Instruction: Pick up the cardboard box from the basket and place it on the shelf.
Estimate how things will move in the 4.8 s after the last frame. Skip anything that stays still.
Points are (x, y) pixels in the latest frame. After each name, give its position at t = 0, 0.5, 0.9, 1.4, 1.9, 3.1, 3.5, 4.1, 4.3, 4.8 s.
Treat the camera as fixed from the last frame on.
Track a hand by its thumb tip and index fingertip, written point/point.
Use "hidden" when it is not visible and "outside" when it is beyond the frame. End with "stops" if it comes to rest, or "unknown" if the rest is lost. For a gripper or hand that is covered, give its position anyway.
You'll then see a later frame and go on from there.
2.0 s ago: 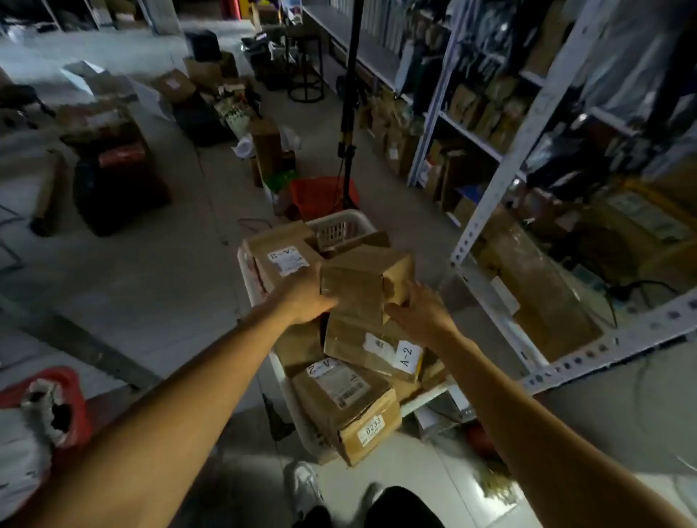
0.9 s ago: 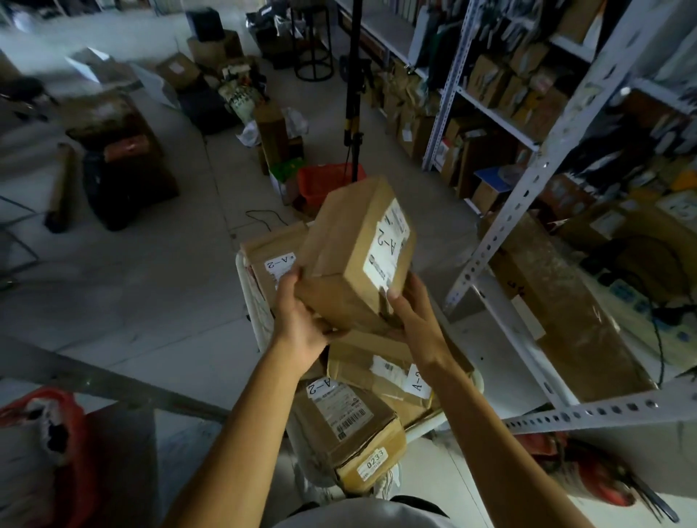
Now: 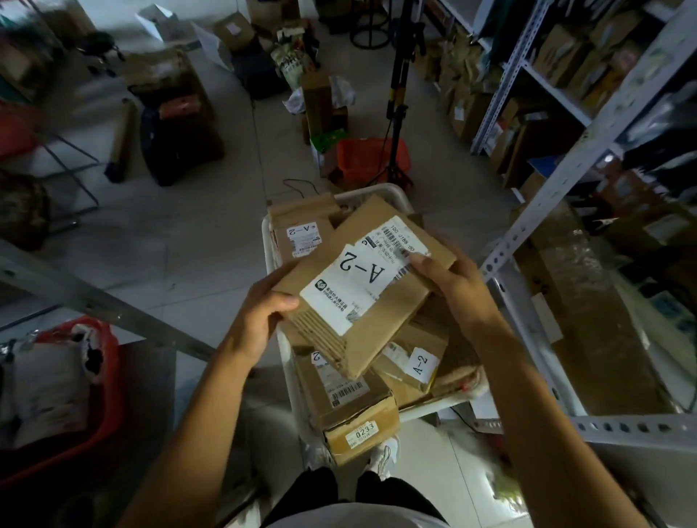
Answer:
wide cardboard box with A-2 label: (365, 283) (365, 315) (343, 265) (376, 294) (465, 458) hidden hidden hidden hidden hidden
left hand: (300, 298)/(326, 273) (310, 290)/(316, 258) (357, 320)/(297, 261) (370, 357)/(338, 274) (402, 516)/(420, 380) unknown
right hand: (406, 259)/(414, 236) (397, 290)/(390, 251) (371, 280)/(390, 260) (378, 332)/(410, 290) (434, 498)/(527, 472) unknown

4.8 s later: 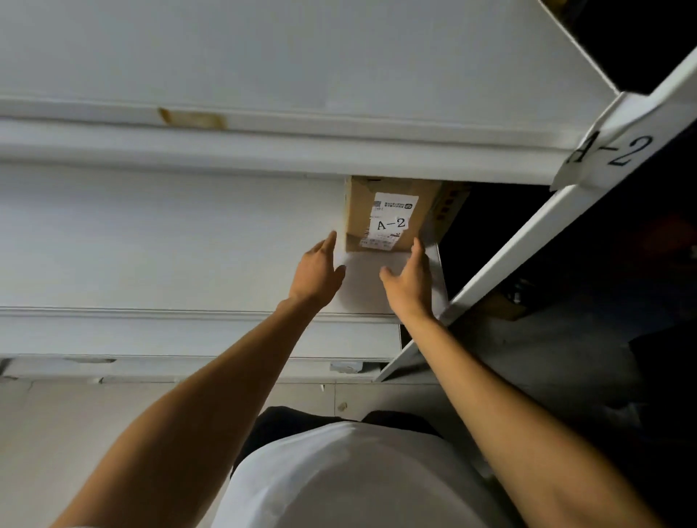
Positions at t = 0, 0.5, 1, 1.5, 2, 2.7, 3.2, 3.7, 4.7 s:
left hand: (342, 268)/(335, 236) (124, 411)/(85, 371) outside unknown
right hand: (384, 269)/(415, 239) (194, 369)/(186, 331) outside unknown

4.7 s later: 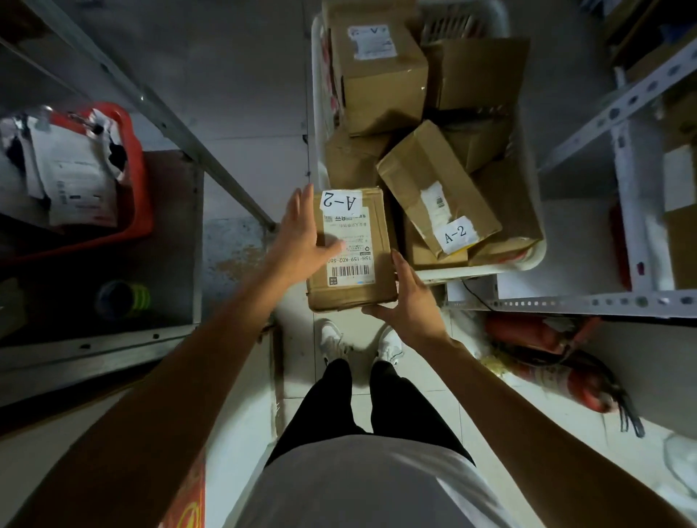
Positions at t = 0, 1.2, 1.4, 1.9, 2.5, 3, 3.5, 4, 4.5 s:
cardboard box with 0233 sticker: (351, 248) (334, 234) (335, 235) (341, 235) (466, 234) (608, 487) outside outside outside
left hand: (343, 246)/(311, 186) (325, 265)/(306, 232) (342, 285)/(308, 231) (349, 307)/(312, 236) (414, 305)/(423, 209) (497, 485)/(580, 420) outside outside outside
right hand: (362, 312)/(395, 252) (338, 273)/(366, 233) (340, 291)/(369, 233) (350, 309)/(382, 228) (420, 318)/(509, 251) (501, 508)/(623, 525) outside outside outside

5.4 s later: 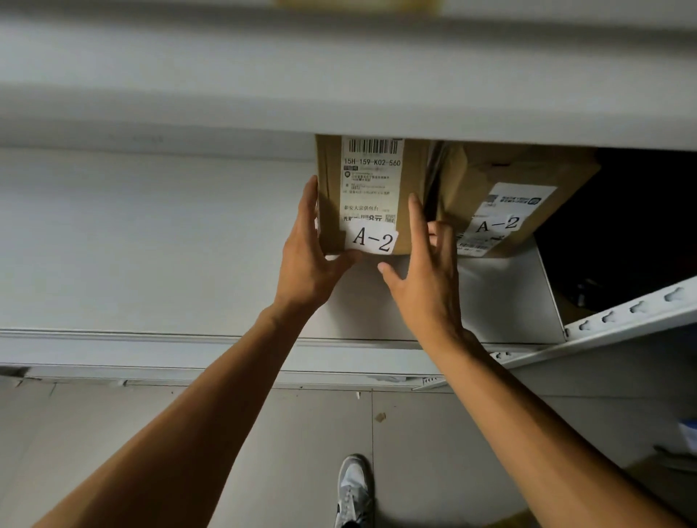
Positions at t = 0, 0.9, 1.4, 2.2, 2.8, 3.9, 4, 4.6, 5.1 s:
cardboard box with 0233 sticker: (372, 196) (386, 192) (388, 197) stops
left hand: (357, 254)/(314, 179) (344, 251)/(329, 212) (320, 315)/(299, 265) unknown
right hand: (381, 265)/(417, 200) (400, 281)/(435, 225) (360, 324)/(365, 269) unknown

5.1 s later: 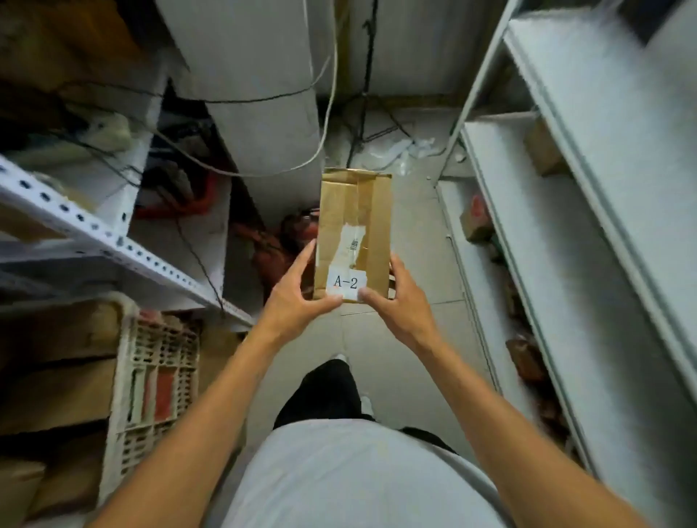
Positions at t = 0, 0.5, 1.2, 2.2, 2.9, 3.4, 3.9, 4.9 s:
narrow taped cardboard box with torn label: (353, 236) (645, 251) outside outside outside outside hidden hidden
left hand: (346, 297)/(316, 239) (549, 295)/(576, 238) outside outside outside (566, 282)/(575, 258) (363, 282)/(355, 253) (57, 470)/(19, 486)
right hand: (357, 290)/(375, 250) (573, 299)/(633, 288) outside outside outside (608, 303)/(629, 285) (390, 294)/(390, 257) (71, 407)/(23, 393)

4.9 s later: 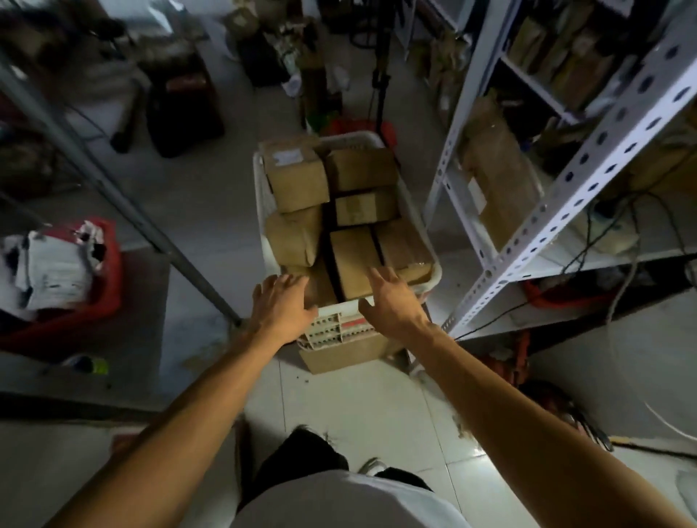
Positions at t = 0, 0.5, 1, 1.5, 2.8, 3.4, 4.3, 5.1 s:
small cardboard box with A-2 label: (294, 177) (294, 177) (294, 177) (292, 168) (291, 198) (285, 207) (292, 192) (325, 180)
left hand: (317, 305)/(306, 283) (264, 250)/(253, 228) (281, 188)/(267, 184) (287, 179)/(270, 161) (284, 179)/(266, 163) (268, 204)/(232, 181) (293, 213)/(266, 188) (309, 226)/(290, 168)
right hand: (359, 300)/(365, 264) (312, 230)/(320, 202) (316, 171)/(326, 154) (289, 167)/(316, 150) (300, 212)/(314, 173) (302, 197)/(318, 188) (296, 217)/(318, 169) (315, 224)/(365, 166)

